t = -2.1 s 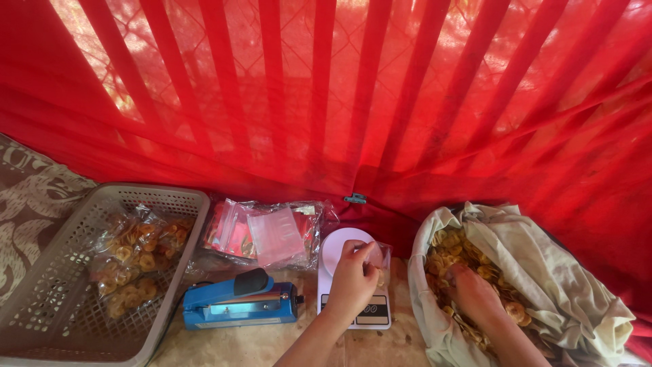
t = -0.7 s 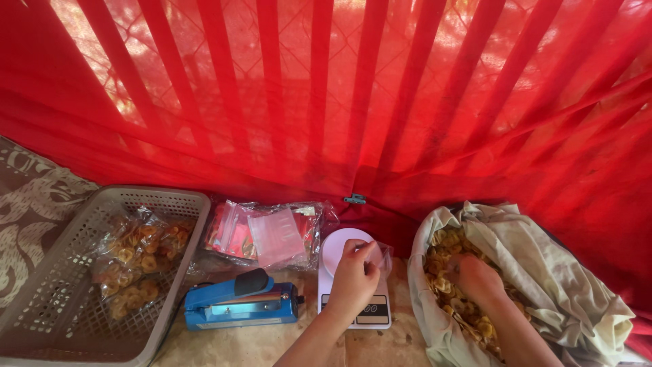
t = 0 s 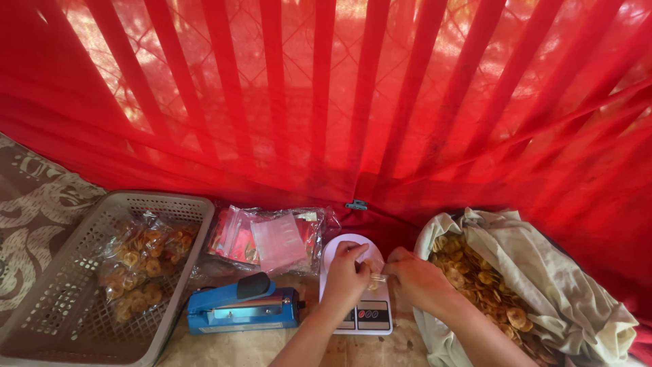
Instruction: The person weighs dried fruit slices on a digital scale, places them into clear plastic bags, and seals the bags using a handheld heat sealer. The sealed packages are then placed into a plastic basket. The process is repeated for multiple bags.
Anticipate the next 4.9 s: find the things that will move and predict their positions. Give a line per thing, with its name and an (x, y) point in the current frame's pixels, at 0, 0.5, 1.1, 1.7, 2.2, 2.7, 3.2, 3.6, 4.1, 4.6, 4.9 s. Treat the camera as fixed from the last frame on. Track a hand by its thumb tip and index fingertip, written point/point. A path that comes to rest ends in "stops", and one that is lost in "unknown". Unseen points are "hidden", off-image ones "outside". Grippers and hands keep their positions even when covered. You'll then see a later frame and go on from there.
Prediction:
small clear plastic bag of fruit slices: (374, 275) (362, 253) (354, 262) (354, 259) (361, 264) (382, 269) (373, 262) (373, 263) (373, 263) (363, 257) (362, 258)
left hand: (364, 266)/(368, 247) (352, 260)/(354, 237) (343, 272)/(349, 258) (348, 284)/(353, 271) (354, 258)/(357, 249) (371, 262)/(376, 253) (364, 255)/(368, 245) (364, 256)/(368, 245) (364, 257)/(367, 247) (354, 253)/(357, 243) (354, 259)/(361, 248)
right hand: (395, 280)/(388, 275) (377, 250)/(366, 239) (444, 248)/(445, 243) (494, 274)/(483, 266) (473, 278)/(472, 273) (397, 252)/(392, 242) (442, 282)/(439, 273) (445, 276)/(444, 269) (439, 287)/(428, 271) (441, 284)/(434, 268) (442, 274)/(433, 263)

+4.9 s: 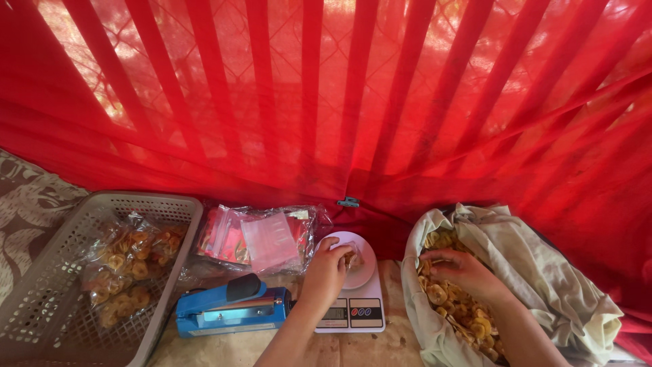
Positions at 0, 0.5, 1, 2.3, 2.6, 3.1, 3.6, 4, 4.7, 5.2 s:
left hand: (345, 258)/(352, 247) (342, 256)/(348, 249) (343, 255)/(347, 247) (431, 285)/(430, 275) (432, 285)/(429, 278) (430, 286)/(434, 268) (432, 288)/(432, 275) (431, 288)/(429, 276) (437, 279)/(439, 266) (433, 275)/(440, 265)
right hand: (432, 271)/(423, 260) (446, 263)/(433, 259) (453, 262)/(442, 261) (438, 280)/(435, 265) (438, 280)/(437, 265) (445, 277)/(434, 261) (440, 284)/(432, 265) (441, 285)/(432, 266) (460, 271)/(454, 258) (460, 285)/(460, 275)

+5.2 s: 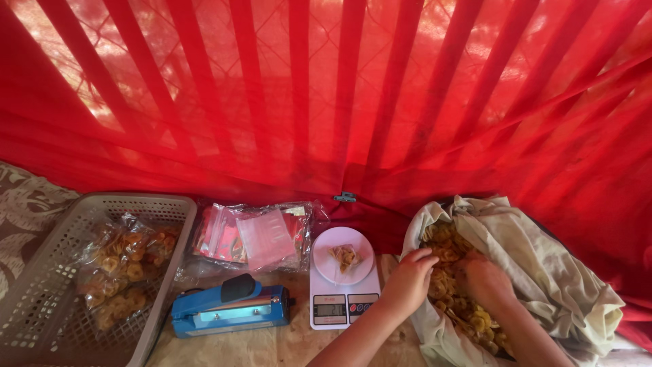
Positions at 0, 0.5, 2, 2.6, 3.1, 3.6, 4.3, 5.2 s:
left hand: (430, 271)/(436, 260) (432, 269)/(436, 256) (436, 268)/(437, 250) (438, 275)/(442, 263) (439, 265)/(442, 255) (437, 260)/(431, 260) (346, 247)/(350, 237) (348, 253)/(351, 244)
right hand: (458, 279)/(458, 269) (460, 271)/(457, 262) (452, 265)/(448, 246) (450, 279)/(443, 257) (465, 271)/(455, 256) (478, 284)/(478, 284) (467, 268)/(465, 264) (455, 300)/(452, 285)

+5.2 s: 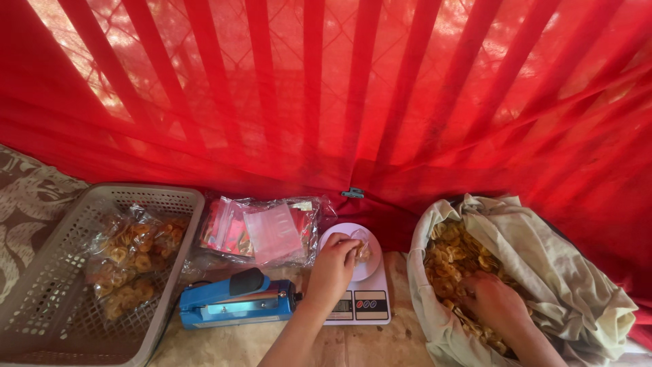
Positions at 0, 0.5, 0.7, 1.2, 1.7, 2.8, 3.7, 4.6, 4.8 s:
small clear plastic bag of fruit slices: (360, 252) (354, 257) stops
left hand: (355, 250)/(358, 241) (347, 275)/(357, 259) (341, 274)/(347, 258) (345, 269)/(351, 255) (333, 263)/(339, 258) (323, 259)/(328, 252) (332, 269)/(341, 264) stops
right hand: (463, 300)/(460, 285) (409, 286)/(402, 273) (359, 274)/(355, 263) (390, 263)/(385, 250) (463, 286)/(462, 277) (367, 281)/(352, 269) (453, 257)/(442, 242) (456, 292)/(447, 283) (421, 293)/(412, 282)

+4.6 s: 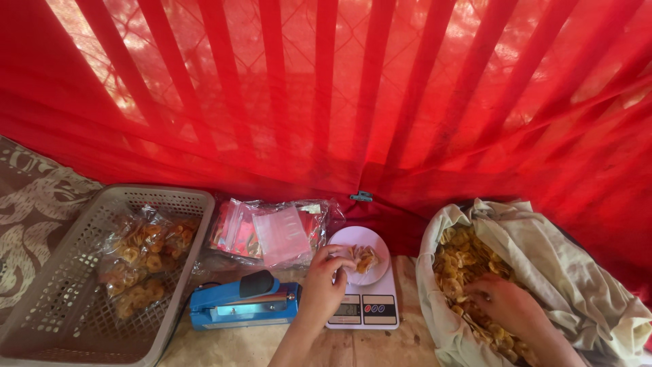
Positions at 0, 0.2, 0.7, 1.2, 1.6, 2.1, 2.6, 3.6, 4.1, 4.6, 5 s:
small clear plastic bag of fruit slices: (362, 259) (362, 259) (362, 261) (360, 257) (362, 257) (378, 283) (374, 251) (362, 248) (362, 250) (353, 239) (360, 244)
left hand: (343, 270)/(353, 264) (341, 270)/(351, 264) (333, 270)/(342, 264) (340, 269)/(350, 265) (350, 276)/(355, 266) (363, 288)/(358, 283) (375, 252)/(370, 247) (342, 249)/(347, 251) (342, 247)/(342, 243) (330, 232)/(334, 232) (340, 233)/(345, 231)
right hand: (472, 296)/(462, 286) (435, 295)/(426, 283) (392, 276)/(389, 264) (421, 284)/(413, 262) (384, 281)/(371, 262) (397, 275)/(401, 270) (394, 257)/(387, 236) (388, 227)/(378, 230) (388, 229)/(379, 231) (378, 237)/(371, 236) (381, 232)/(371, 232)

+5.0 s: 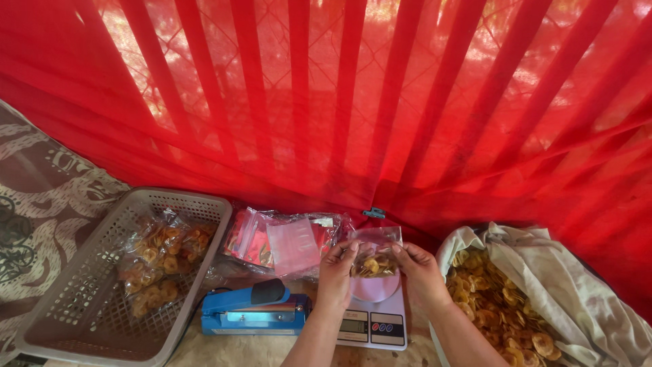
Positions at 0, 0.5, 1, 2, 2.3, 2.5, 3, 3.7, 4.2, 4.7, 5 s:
small clear plastic bag of fruit slices: (374, 258) (381, 259) (381, 265) (367, 265) (367, 280) (362, 281) (333, 269) (262, 322) (266, 324) (259, 325) (260, 327)
left hand: (354, 245)/(360, 244) (358, 252)/(363, 244) (369, 270)/(371, 262) (349, 257)/(354, 256) (344, 262)/(349, 263) (342, 265)/(347, 264) (299, 319)/(302, 304) (243, 331)/(243, 316) (258, 327)/(241, 318) (260, 327)/(237, 319) (261, 326)/(231, 317)
right hand: (395, 247)/(385, 246) (403, 245)/(396, 243) (399, 247)/(389, 245) (394, 263)/(388, 251) (387, 260)/(375, 256) (384, 261)/(371, 255) (339, 250)/(330, 247) (275, 326)/(249, 321) (280, 329)/(256, 308) (257, 322)/(235, 305) (259, 322)/(232, 307)

